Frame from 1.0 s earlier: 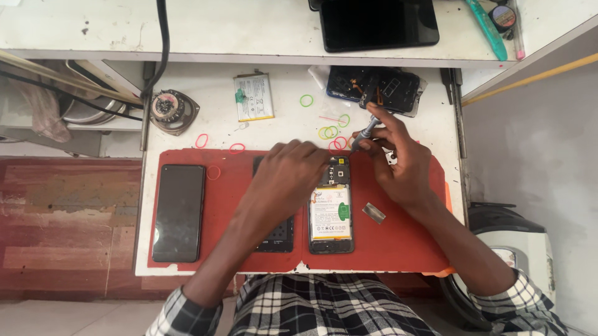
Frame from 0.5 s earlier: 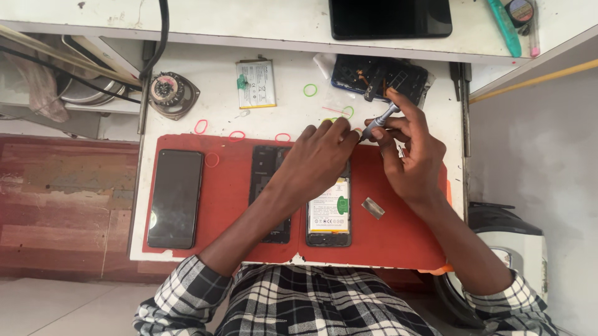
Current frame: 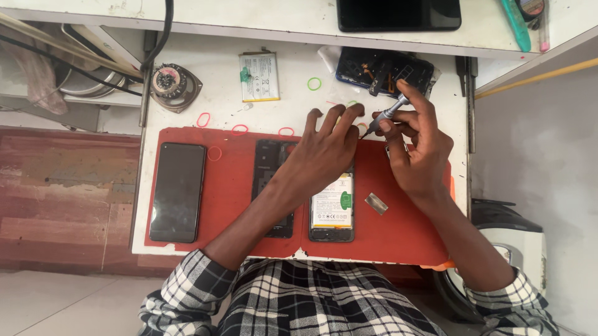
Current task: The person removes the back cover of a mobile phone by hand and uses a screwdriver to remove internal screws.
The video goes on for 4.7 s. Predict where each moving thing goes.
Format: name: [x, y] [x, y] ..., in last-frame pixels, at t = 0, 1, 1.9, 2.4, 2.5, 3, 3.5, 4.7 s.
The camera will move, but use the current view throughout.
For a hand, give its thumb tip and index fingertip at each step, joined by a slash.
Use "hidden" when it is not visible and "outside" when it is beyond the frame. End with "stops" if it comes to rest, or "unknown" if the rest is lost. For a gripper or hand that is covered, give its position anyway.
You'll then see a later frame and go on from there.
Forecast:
small silver-grey precision screwdriver: [382, 118] [363, 131] [353, 137] [350, 143] [351, 143] [352, 139] [349, 141] [354, 134]
left hand: [343, 147]/[345, 132] [302, 157]/[300, 148] [282, 188]/[280, 178] [314, 157]/[314, 145] [321, 156]/[318, 142] [336, 167]/[334, 135] [336, 168]/[332, 135] [336, 160]/[330, 142]
right hand: [383, 119]/[402, 84] [362, 137]/[376, 101] [346, 146]/[359, 117] [364, 140]/[352, 126] [369, 139]/[353, 126] [369, 137]/[359, 117] [365, 141]/[358, 122] [358, 142]/[365, 110]

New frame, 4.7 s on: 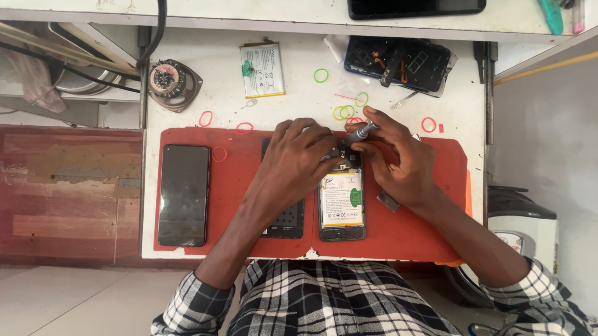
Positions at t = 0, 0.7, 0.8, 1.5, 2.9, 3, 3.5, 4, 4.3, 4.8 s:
small silver-grey precision screwdriver: [358, 135] [354, 138] [352, 141] [354, 139] hidden hidden hidden [347, 160] [358, 154] [338, 153]
left hand: [340, 161]/[334, 142] [339, 162]/[336, 139] [338, 162]/[338, 137] [338, 162]/[337, 138] [324, 157]/[326, 139] [314, 154]/[324, 136] [283, 132]/[299, 111] [325, 174]/[331, 155] [327, 182]/[331, 163] [313, 157]/[318, 145]
right hand: [363, 142]/[370, 110] [364, 145]/[360, 114] [369, 145]/[356, 119] [374, 139]/[364, 113] [359, 160]/[344, 148] [358, 164]/[340, 161] [359, 161]/[346, 156] [359, 165]/[349, 147] [361, 162]/[369, 132] [341, 166]/[347, 128]

